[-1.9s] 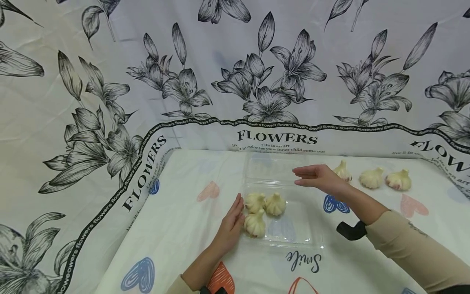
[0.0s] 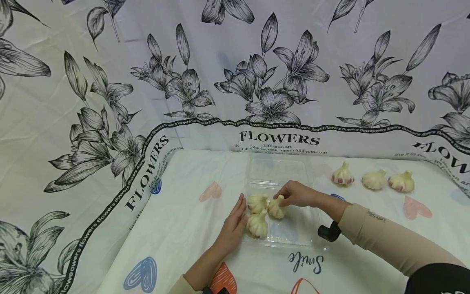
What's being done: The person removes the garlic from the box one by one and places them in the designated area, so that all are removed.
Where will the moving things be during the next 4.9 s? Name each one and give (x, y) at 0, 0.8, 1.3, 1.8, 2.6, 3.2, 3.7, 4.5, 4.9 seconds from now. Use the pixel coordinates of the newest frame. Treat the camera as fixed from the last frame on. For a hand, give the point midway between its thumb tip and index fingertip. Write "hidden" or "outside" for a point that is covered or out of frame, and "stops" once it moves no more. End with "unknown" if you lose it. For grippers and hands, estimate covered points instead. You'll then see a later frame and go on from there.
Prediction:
white garlic bulb: (277, 208) (281, 203) (296, 195) (322, 192) (347, 193) (346, 196) stops
right hand: (273, 205) (274, 198) (292, 190) (319, 186) (347, 186) (345, 191) (347, 190) (324, 182) (300, 189)

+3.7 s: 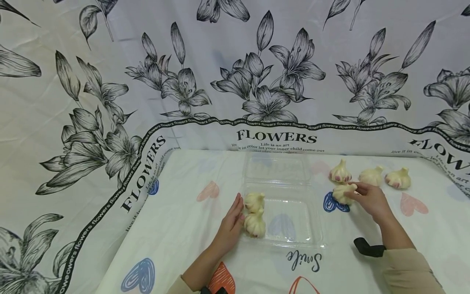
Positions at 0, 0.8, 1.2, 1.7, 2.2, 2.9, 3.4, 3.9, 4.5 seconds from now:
white garlic bulb: (254, 225) (254, 225) (254, 225) (254, 225) (254, 225) (254, 225) (257, 218) (277, 209) (305, 201)
right hand: (344, 188) (321, 181) (298, 187) (262, 205) (248, 219) (248, 231) (250, 223) (271, 210) (300, 200)

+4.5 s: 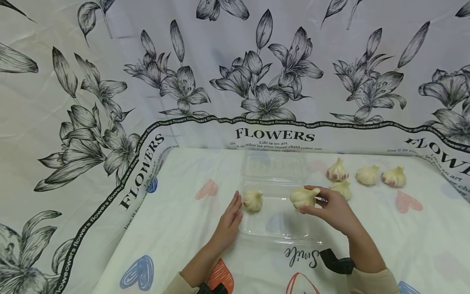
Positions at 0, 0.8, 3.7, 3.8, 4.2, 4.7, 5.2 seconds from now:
white garlic bulb: (303, 198) (365, 193) (375, 194) stops
right hand: (298, 198) (362, 192) (385, 188) unknown

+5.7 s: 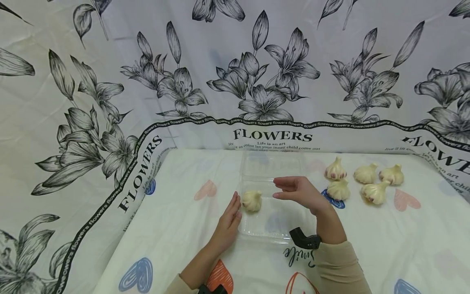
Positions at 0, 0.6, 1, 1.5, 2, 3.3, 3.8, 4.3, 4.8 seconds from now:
white garlic bulb: (252, 202) (252, 201) (253, 201) (251, 202) (251, 202) (266, 192) (277, 191) (299, 193) (340, 194)
right hand: (270, 188) (253, 197) (249, 202) (246, 205) (246, 207) (257, 195) (272, 191) (292, 195) (336, 197)

